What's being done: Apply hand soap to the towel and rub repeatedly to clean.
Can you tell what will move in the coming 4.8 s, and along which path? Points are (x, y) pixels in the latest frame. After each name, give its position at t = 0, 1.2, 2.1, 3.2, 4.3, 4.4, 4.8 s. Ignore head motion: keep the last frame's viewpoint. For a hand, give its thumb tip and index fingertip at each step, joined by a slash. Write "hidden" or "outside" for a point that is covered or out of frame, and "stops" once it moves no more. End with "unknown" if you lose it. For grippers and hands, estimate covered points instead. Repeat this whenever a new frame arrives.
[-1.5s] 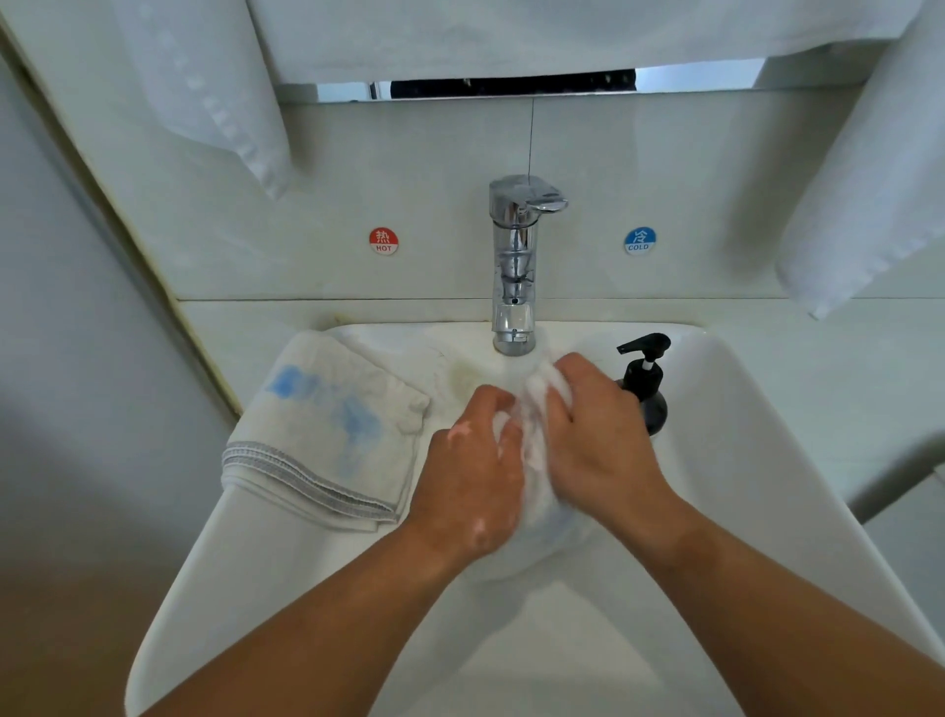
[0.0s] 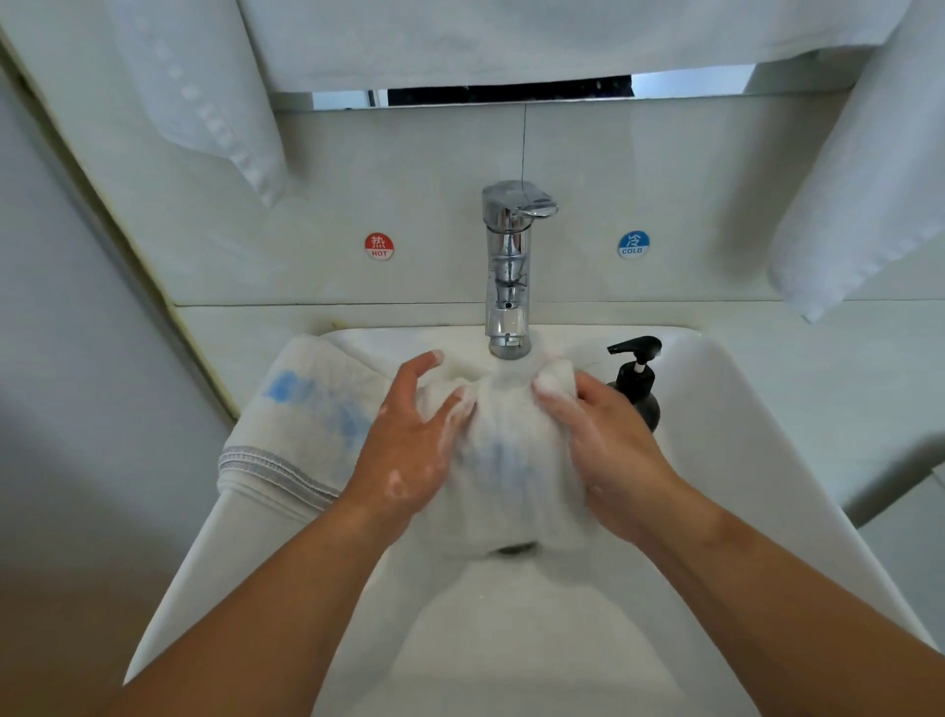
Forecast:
wet white towel: (505, 461) (534, 476) (520, 474) (496, 469) (530, 453) (542, 471) (541, 469)
left hand: (471, 382)/(452, 344) (513, 394)/(502, 359) (495, 361)/(487, 349) (474, 468)/(448, 373) (501, 394)/(495, 369) (526, 404)/(515, 371) (520, 388)/(514, 357)
right hand: (532, 376)/(523, 396) (542, 397)/(544, 415) (530, 406)/(542, 423) (538, 427)/(525, 416) (529, 382)/(528, 357) (546, 382)/(542, 367) (543, 382)/(538, 368)

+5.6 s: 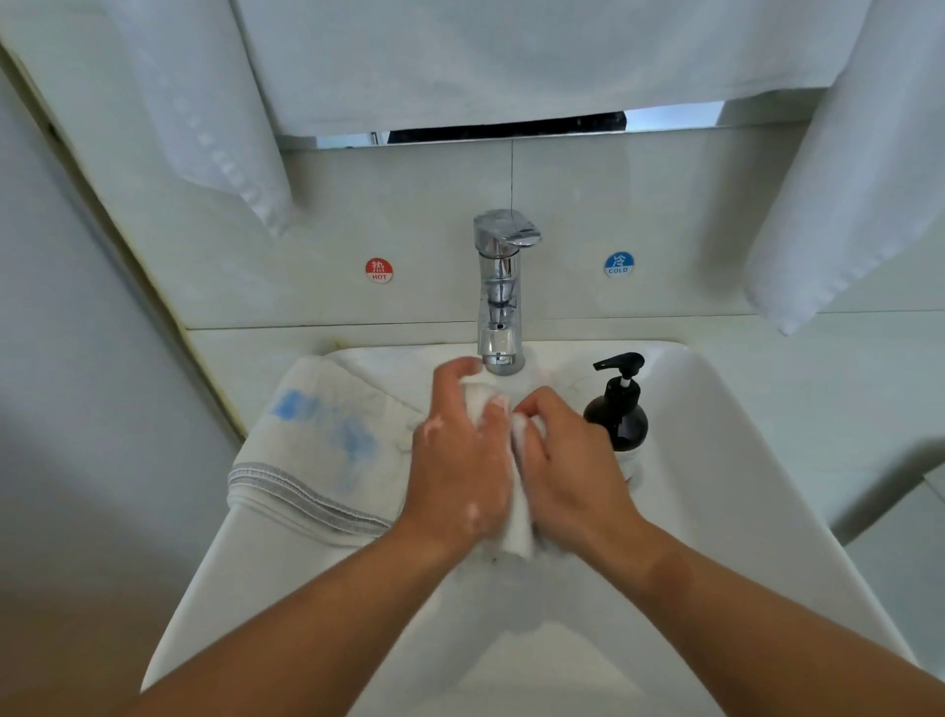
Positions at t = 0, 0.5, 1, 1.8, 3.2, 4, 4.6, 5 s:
wet white towel: (517, 473) (512, 492) (542, 480) (536, 485) (538, 486) (536, 486) (503, 478) (491, 499)
left hand: (492, 388)/(485, 365) (480, 412)/(484, 411) (522, 432)/(529, 423) (506, 410)/(513, 395) (519, 442)/(526, 427) (509, 437)/(517, 424) (447, 413)/(446, 389) (462, 448)/(457, 430)
right hand: (517, 414)/(512, 424) (500, 411)/(499, 419) (542, 393)/(533, 395) (543, 405)/(540, 390) (541, 397)/(535, 382) (537, 396)/(529, 386) (539, 424)/(535, 398) (521, 421)/(520, 392)

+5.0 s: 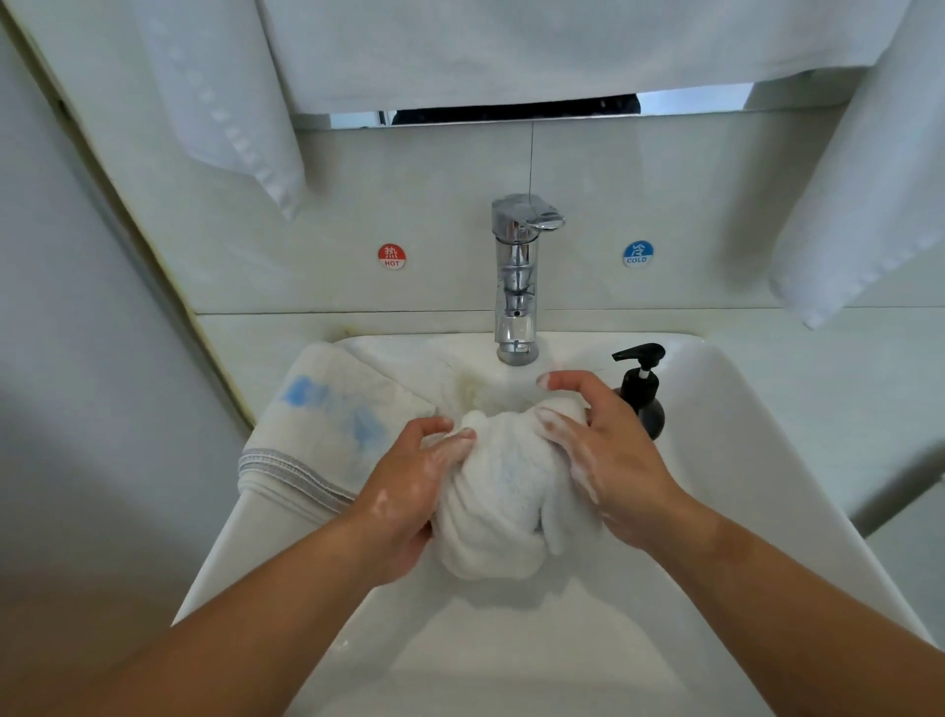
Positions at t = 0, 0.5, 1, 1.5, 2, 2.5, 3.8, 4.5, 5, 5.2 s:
wet white towel: (505, 489) (534, 491) (506, 493) (534, 482) (550, 486) (521, 480) (520, 494) (534, 486) (518, 492) (513, 466)
left hand: (476, 438)/(470, 420) (497, 392)/(490, 382) (481, 364)/(470, 351) (506, 409)/(504, 401) (516, 398)/(519, 387) (487, 371)/(486, 362) (488, 388)/(493, 380) (497, 378)/(504, 365) (488, 385)/(490, 370) (444, 372)/(449, 363)
right hand: (536, 412)/(536, 381) (540, 397)/(538, 383) (517, 410)/(510, 390) (528, 395)/(519, 381) (560, 377)/(551, 369) (534, 406)/(520, 398) (520, 416)/(508, 397) (545, 399)/(536, 391) (519, 410)/(512, 411) (553, 377)/(559, 362)

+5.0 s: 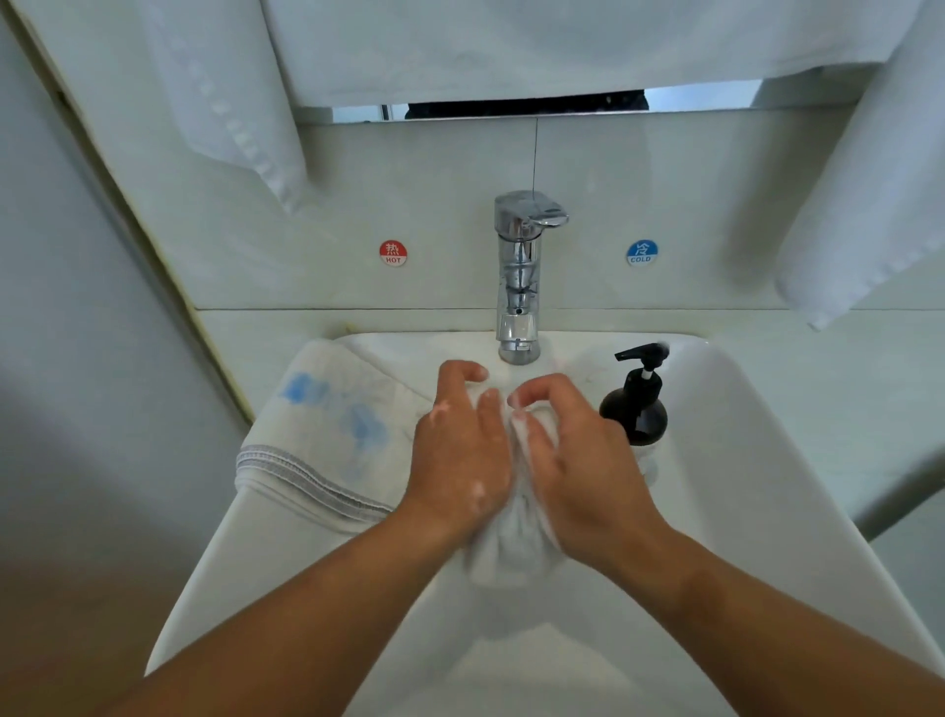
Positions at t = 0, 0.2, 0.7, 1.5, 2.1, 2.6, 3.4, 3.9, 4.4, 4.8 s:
wet white towel: (518, 492) (513, 466) (521, 470) (544, 466) (520, 469) (523, 470) (497, 508) (501, 481) (548, 480) (504, 542)
left hand: (489, 384)/(491, 369) (445, 370)/(450, 361) (502, 413)/(476, 359) (516, 410)/(517, 389) (493, 375)/(489, 349) (495, 385)/(489, 365) (485, 457)/(464, 422) (468, 385)/(463, 369) (522, 421)/(523, 403) (459, 525)/(454, 489)
right hand: (520, 409)/(513, 410) (555, 377)/(561, 361) (545, 397)/(544, 361) (541, 385)/(545, 358) (534, 402)/(527, 394) (521, 398)/(515, 381) (524, 454)/(528, 414) (508, 412)/(507, 397) (538, 383)/(537, 368) (542, 520)/(544, 495)

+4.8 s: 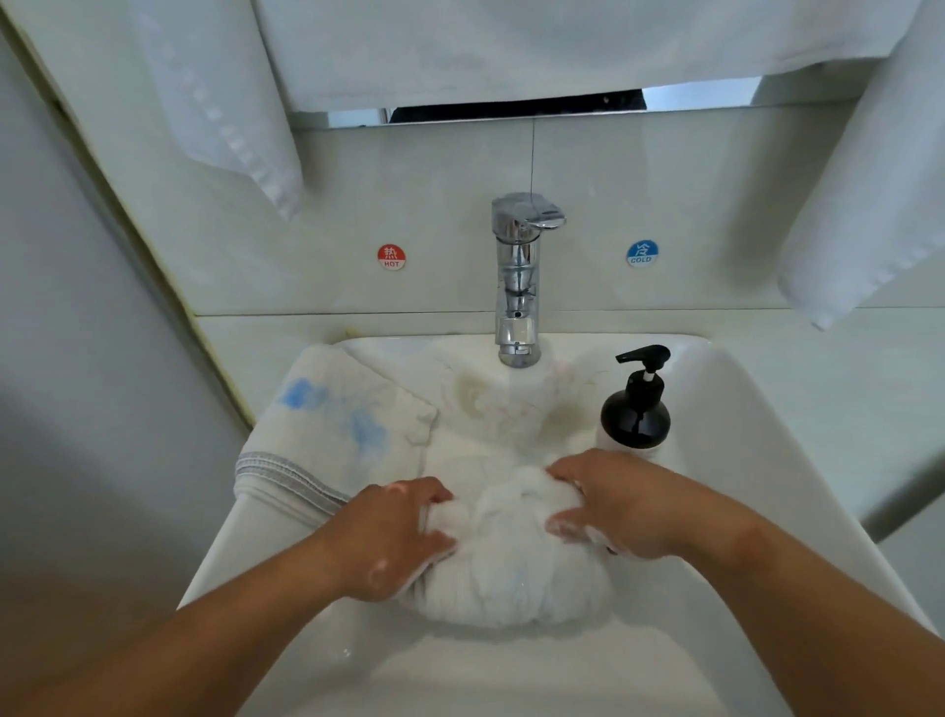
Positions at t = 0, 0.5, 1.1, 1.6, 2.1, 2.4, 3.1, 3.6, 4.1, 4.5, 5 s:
wet white towel: (506, 547) (511, 567) (502, 574) (504, 558) (507, 541) (510, 521) (513, 533) (516, 535) (510, 547) (528, 540) (522, 551)
left hand: (460, 531)/(456, 494) (510, 591)/(490, 458) (487, 555)/(493, 484) (493, 595)/(477, 530) (522, 568)/(498, 491) (498, 535)/(487, 487) (504, 543)/(485, 489) (530, 587)/(506, 491) (499, 521)/(502, 477) (516, 556)/(501, 496) (532, 608)/(502, 491)
right hand: (545, 525)/(547, 499) (514, 601)/(517, 448) (516, 547)/(498, 493) (519, 579)/(508, 532) (507, 631)/(492, 468) (521, 547)/(533, 518) (528, 553)/(523, 489) (528, 623)/(516, 477) (527, 564)/(519, 475) (537, 564)/(526, 500) (544, 619)/(514, 477)

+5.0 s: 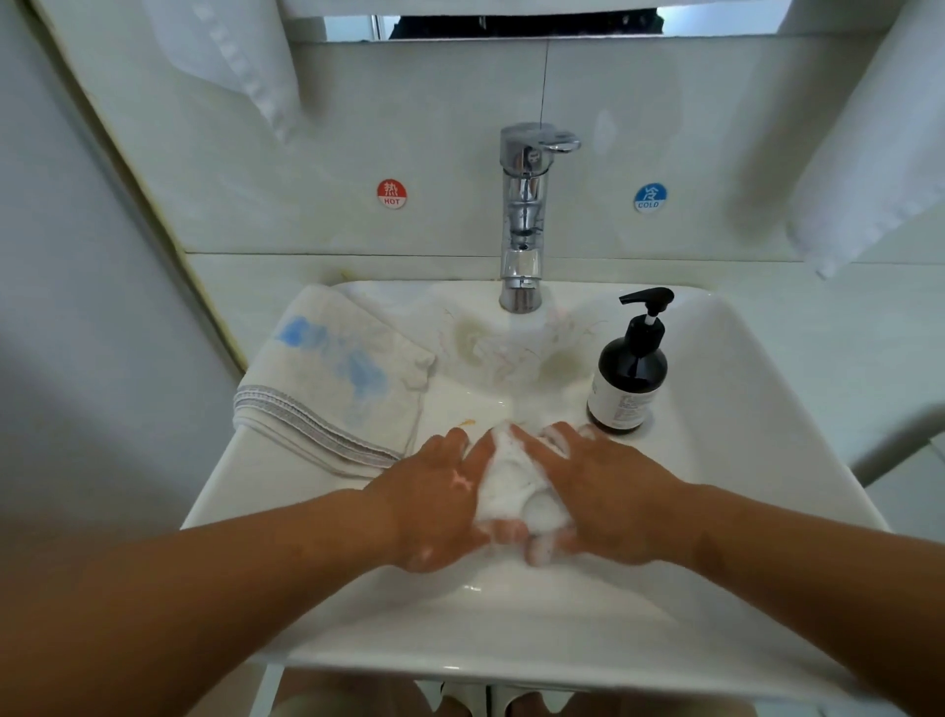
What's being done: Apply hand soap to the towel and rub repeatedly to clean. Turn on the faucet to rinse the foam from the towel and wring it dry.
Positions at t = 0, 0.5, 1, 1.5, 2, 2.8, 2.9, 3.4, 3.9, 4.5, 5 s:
wet white towel: (517, 488) (514, 467) (523, 494) (521, 471) (516, 488) (528, 488) (530, 490) (515, 502) (483, 508) (503, 515) (510, 495)
chrome faucet handle: (536, 143) (536, 143) (536, 143) (536, 143) (536, 143) (534, 124) stops
left hand: (527, 536)/(499, 433) (498, 430)/(500, 411) (520, 460)/(492, 470) (510, 507)/(490, 416) (514, 507)/(520, 421) (505, 499)/(514, 425) (478, 491)/(506, 421) (525, 514)/(530, 446) (477, 534)/(491, 468) (507, 520)/(486, 465) (500, 506)/(491, 455)
right hand: (536, 550)/(511, 419) (523, 477)/(529, 413) (532, 500)/(545, 476) (530, 495)/(529, 427) (533, 403)/(542, 355) (566, 46)/(558, 58) (571, 32)/(568, 39) (530, 544)/(525, 446) (506, 530)/(492, 452) (513, 503)/(544, 494) (515, 534)/(516, 463)

